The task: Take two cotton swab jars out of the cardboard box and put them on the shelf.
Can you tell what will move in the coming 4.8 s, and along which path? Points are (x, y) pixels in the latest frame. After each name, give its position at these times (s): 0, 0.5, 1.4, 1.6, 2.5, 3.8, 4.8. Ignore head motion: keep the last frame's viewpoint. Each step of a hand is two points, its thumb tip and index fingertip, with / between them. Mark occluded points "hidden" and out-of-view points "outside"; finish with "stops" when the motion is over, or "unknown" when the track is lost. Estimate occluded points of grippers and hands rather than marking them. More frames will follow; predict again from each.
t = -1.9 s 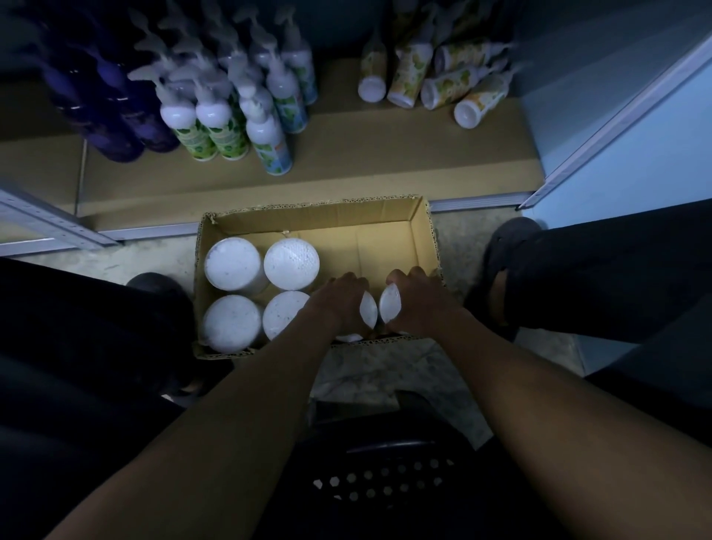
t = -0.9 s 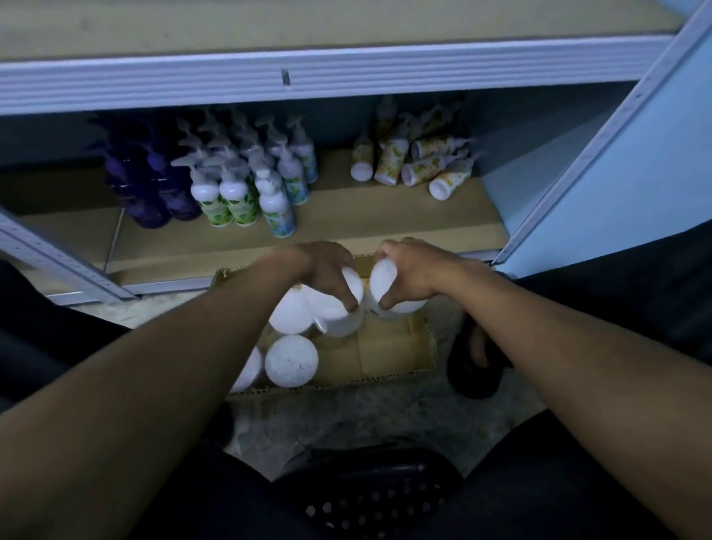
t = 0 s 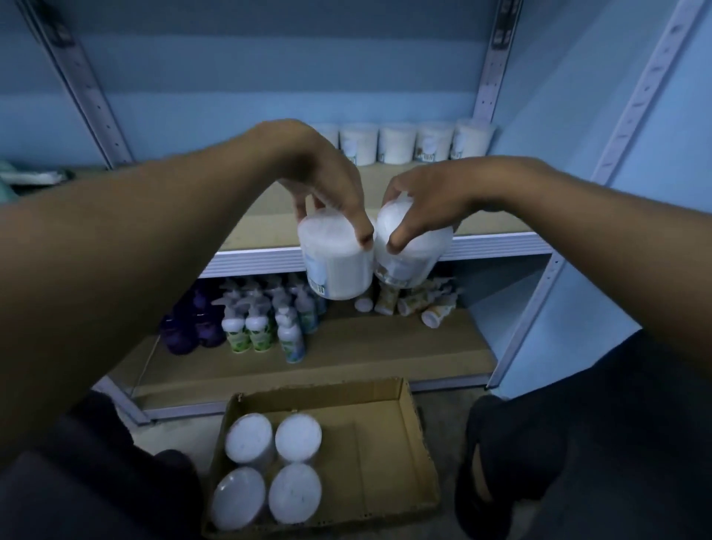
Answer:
white cotton swab jar: (336, 256) (340, 196) (351, 202) (352, 202) (391, 195) (439, 166) (444, 158)
white cotton swab jar: (409, 247) (409, 200) (411, 208) (411, 209) (447, 200) (486, 170) (488, 159)
left hand: (368, 250)/(356, 239) (372, 185)/(357, 177) (384, 183)/(379, 155) (368, 195)/(375, 166) (409, 186)/(412, 162) (461, 155)/(455, 139) (466, 147)/(459, 133)
right hand: (388, 249)/(384, 208) (387, 187)/(386, 158) (390, 192)/(388, 161) (398, 203)/(389, 169) (442, 194)/(429, 164) (476, 163)/(473, 138) (478, 157)/(476, 133)

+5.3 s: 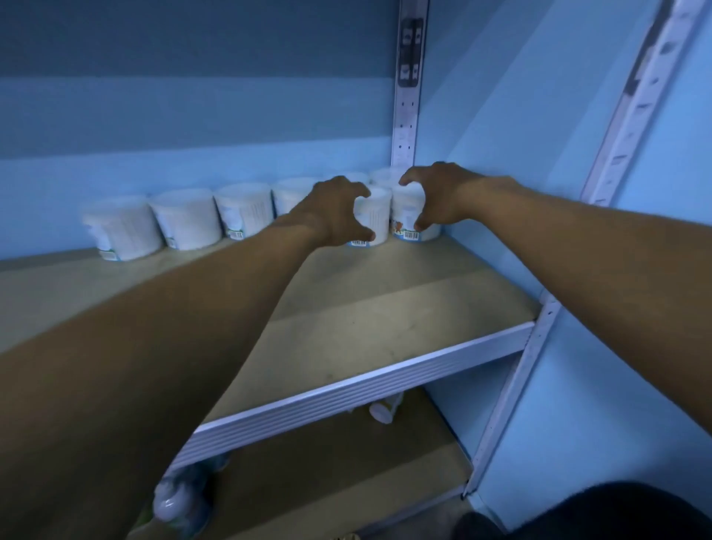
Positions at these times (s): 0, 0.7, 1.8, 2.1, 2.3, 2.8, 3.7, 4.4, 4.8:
left hand: (373, 235)/(366, 192) (341, 281)/(333, 220) outside outside outside outside outside outside outside
right hand: (412, 232)/(402, 181) (406, 277)/(397, 214) outside/(196, 492) outside outside outside outside outside outside

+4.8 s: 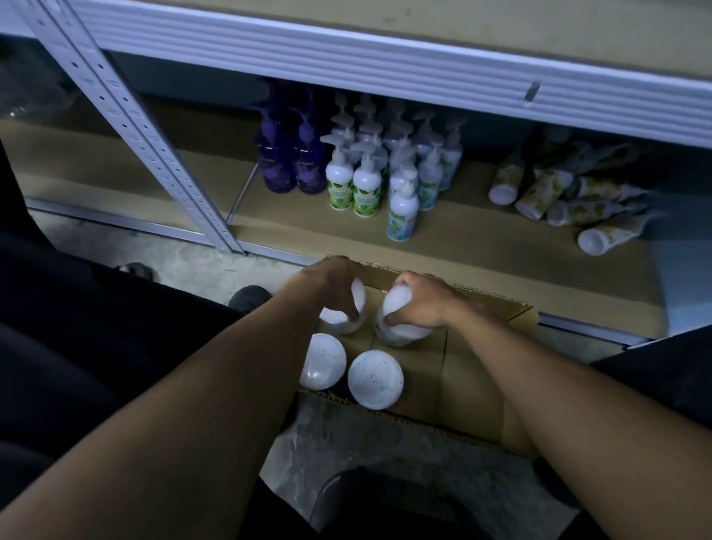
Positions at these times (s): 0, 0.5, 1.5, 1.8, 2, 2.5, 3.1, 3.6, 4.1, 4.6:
white cotton swab jar: (343, 305) (355, 281) (494, 147) outside outside outside outside outside outside outside
white cotton swab jar: (403, 316) (426, 298) (679, 196) outside outside outside outside outside outside outside
left hand: (359, 318)/(360, 279) (378, 299)/(383, 247) (579, 161)/(554, 103) outside outside outside outside outside outside outside
right hand: (382, 320)/(392, 288) (398, 302)/(411, 261) (615, 172)/(613, 109) outside outside outside outside outside outside outside

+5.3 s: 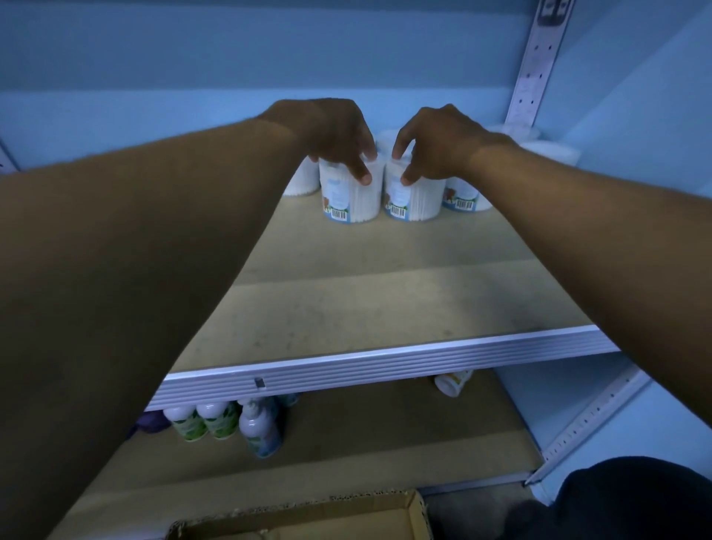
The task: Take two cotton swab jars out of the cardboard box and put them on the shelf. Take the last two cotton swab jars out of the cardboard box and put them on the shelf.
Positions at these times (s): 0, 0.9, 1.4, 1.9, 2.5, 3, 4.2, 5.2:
white cotton swab jar: (414, 188) (411, 182) (414, 172) stops
left hand: (376, 181)/(374, 158) (382, 179)/(373, 152) (378, 222)/(370, 169) (320, 360)/(319, 272) outside/(267, 435) outside/(210, 529) outside outside
right hand: (401, 178)/(396, 154) (404, 181)/(404, 142) (395, 233)/(400, 166) (383, 360)/(379, 275) (327, 527)/(332, 412) outside/(299, 496) outside outside

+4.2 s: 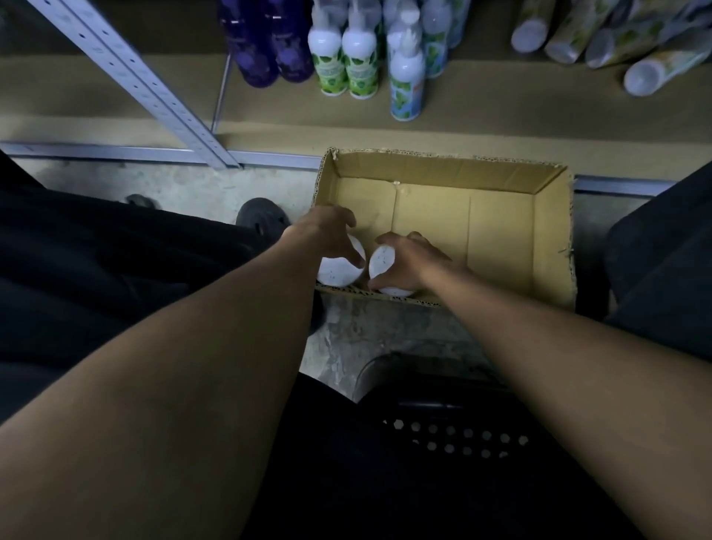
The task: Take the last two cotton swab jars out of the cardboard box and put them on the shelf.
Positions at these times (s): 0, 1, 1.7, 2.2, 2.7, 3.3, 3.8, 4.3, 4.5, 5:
white cotton swab jar: (339, 262) (350, 239) (347, 51) hidden hidden outside outside outside outside outside
white cotton swab jar: (393, 271) (419, 241) (557, 75) outside hidden outside outside outside outside outside
left hand: (366, 265)/(354, 224) (374, 250)/(368, 214) (424, 64)/(395, 20) unknown
right hand: (367, 284)/(379, 238) (386, 255)/(397, 216) (503, 72)/(526, 22) unknown

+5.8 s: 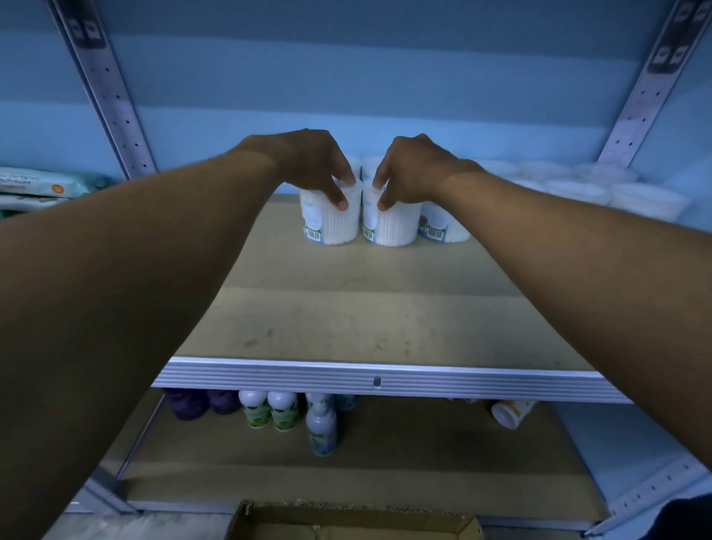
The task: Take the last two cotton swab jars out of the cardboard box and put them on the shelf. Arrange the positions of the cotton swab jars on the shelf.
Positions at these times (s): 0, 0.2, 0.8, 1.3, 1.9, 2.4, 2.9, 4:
white cotton swab jar: (577, 194) (577, 194) (577, 194) (577, 194) (577, 194) (577, 194) (579, 214) (579, 218)
white cotton swab jar: (647, 203) (647, 203) (647, 203) (647, 203) (647, 203) (647, 203) (640, 220) (640, 227)
white cotton swab jar: (330, 212) (332, 209) (333, 207) (337, 197) stops
white cotton swab jar: (390, 214) (391, 211) (391, 209) (398, 195) stops
left hand: (348, 204)/(350, 182) (349, 199)/(351, 178) (349, 198)/(352, 177) (353, 206)/(348, 170) (548, 252)/(549, 213) (619, 230)/(618, 190) (603, 222)/(600, 178) (601, 227)/(602, 186)
right hand: (376, 206)/(380, 182) (377, 204)/(381, 180) (377, 201)/(379, 174) (422, 223)/(413, 189) (588, 263)/(580, 234) (635, 226)/(636, 200) (618, 214)/(624, 170) (627, 225)/(617, 186)

